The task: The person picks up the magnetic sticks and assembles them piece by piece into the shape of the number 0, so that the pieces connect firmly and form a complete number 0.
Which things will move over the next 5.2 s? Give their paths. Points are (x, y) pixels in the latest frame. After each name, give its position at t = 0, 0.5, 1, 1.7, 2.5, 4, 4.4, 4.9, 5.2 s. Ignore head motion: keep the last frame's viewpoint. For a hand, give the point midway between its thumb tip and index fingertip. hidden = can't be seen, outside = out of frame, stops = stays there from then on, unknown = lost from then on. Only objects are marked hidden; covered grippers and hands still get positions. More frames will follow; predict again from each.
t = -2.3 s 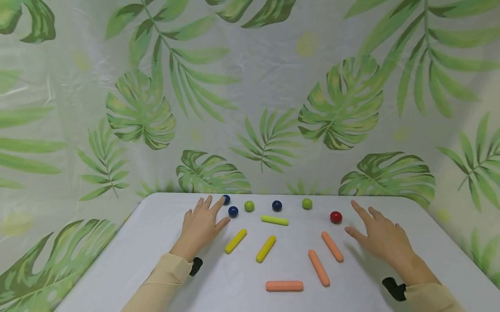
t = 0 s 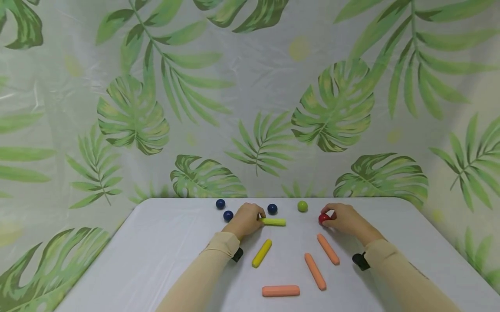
red magnetic ball: (323, 219) (310, 222) (298, 221) stops
green magnetic ball: (244, 209) (244, 209) (244, 209) (244, 209) (244, 209) (247, 210) (252, 209) (258, 216) (259, 219)
left hand: (268, 221) (272, 220) (274, 219) (273, 218) (252, 202) (252, 209) (258, 209) (263, 216) (265, 219)
right hand: (326, 219) (312, 221) (300, 221) stops

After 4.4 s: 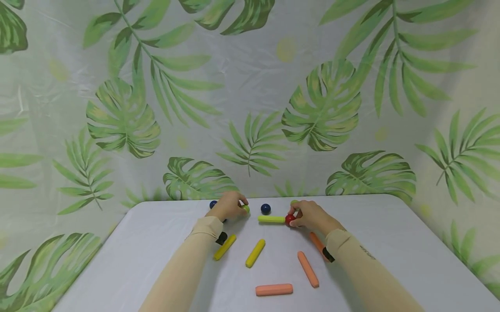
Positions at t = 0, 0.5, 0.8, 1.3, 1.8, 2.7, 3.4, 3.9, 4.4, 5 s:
green magnetic ball: (245, 210) (251, 216) (252, 219) (253, 220) (253, 219) (247, 219) stops
left hand: (251, 209) (257, 216) (258, 219) (258, 219) (259, 219) (252, 218) (244, 218) (231, 234) (231, 243) (231, 245)
right hand: (293, 220) (293, 220) (293, 220) (293, 221) (293, 221) (285, 220) (278, 213) (260, 213) (251, 217) (249, 217)

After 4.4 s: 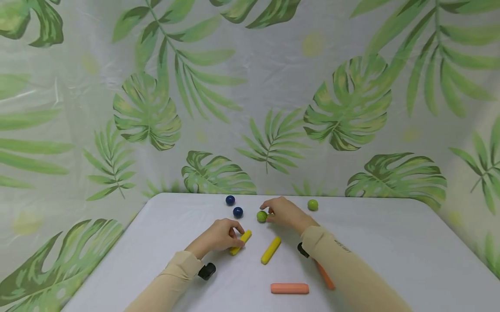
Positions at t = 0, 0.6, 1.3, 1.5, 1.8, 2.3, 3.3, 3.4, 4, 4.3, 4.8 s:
yellow magnetic stick: (241, 242) (241, 243) (247, 241) (251, 239) (255, 235) stops
left hand: (247, 240) (247, 241) (252, 238) (256, 236) (259, 234) (262, 231) (262, 229) (261, 229) (258, 228) (255, 220) (242, 208)

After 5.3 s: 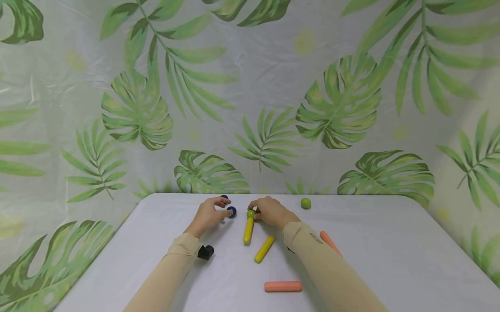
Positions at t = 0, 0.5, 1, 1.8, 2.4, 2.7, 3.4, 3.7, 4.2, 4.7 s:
dark blue magnetic ball: (231, 211) (231, 211) (231, 212) (231, 213) (233, 218) (234, 222) (238, 239) (239, 246) (242, 249) (244, 248)
left hand: (235, 207) (238, 210) (238, 211) (238, 212) (240, 216) (240, 221) (241, 239) (243, 245) (245, 247) (248, 247)

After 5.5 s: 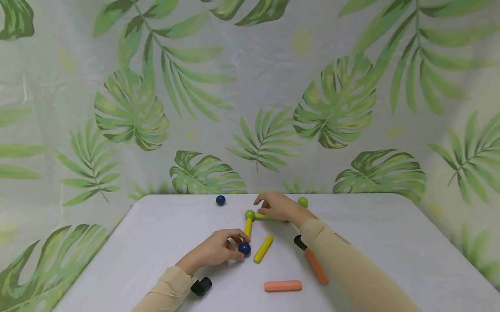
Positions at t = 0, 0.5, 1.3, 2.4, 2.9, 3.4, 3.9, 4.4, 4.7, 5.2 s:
yellow magnetic stick: (263, 249) (263, 249) (263, 249) (272, 251) (268, 256) (263, 268) (252, 272) (246, 274) stops
right hand: (260, 208) (272, 228) (273, 244) (274, 246) (270, 248) (264, 260) (254, 264) (249, 267) stops

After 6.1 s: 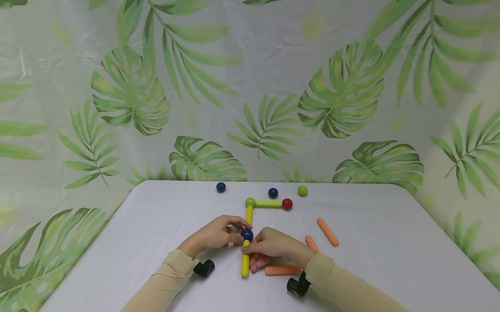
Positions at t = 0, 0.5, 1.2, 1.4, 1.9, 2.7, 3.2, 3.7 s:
right hand: (248, 254) (250, 251) (270, 217) (277, 204) (278, 189) (274, 190) (272, 192) (269, 191)

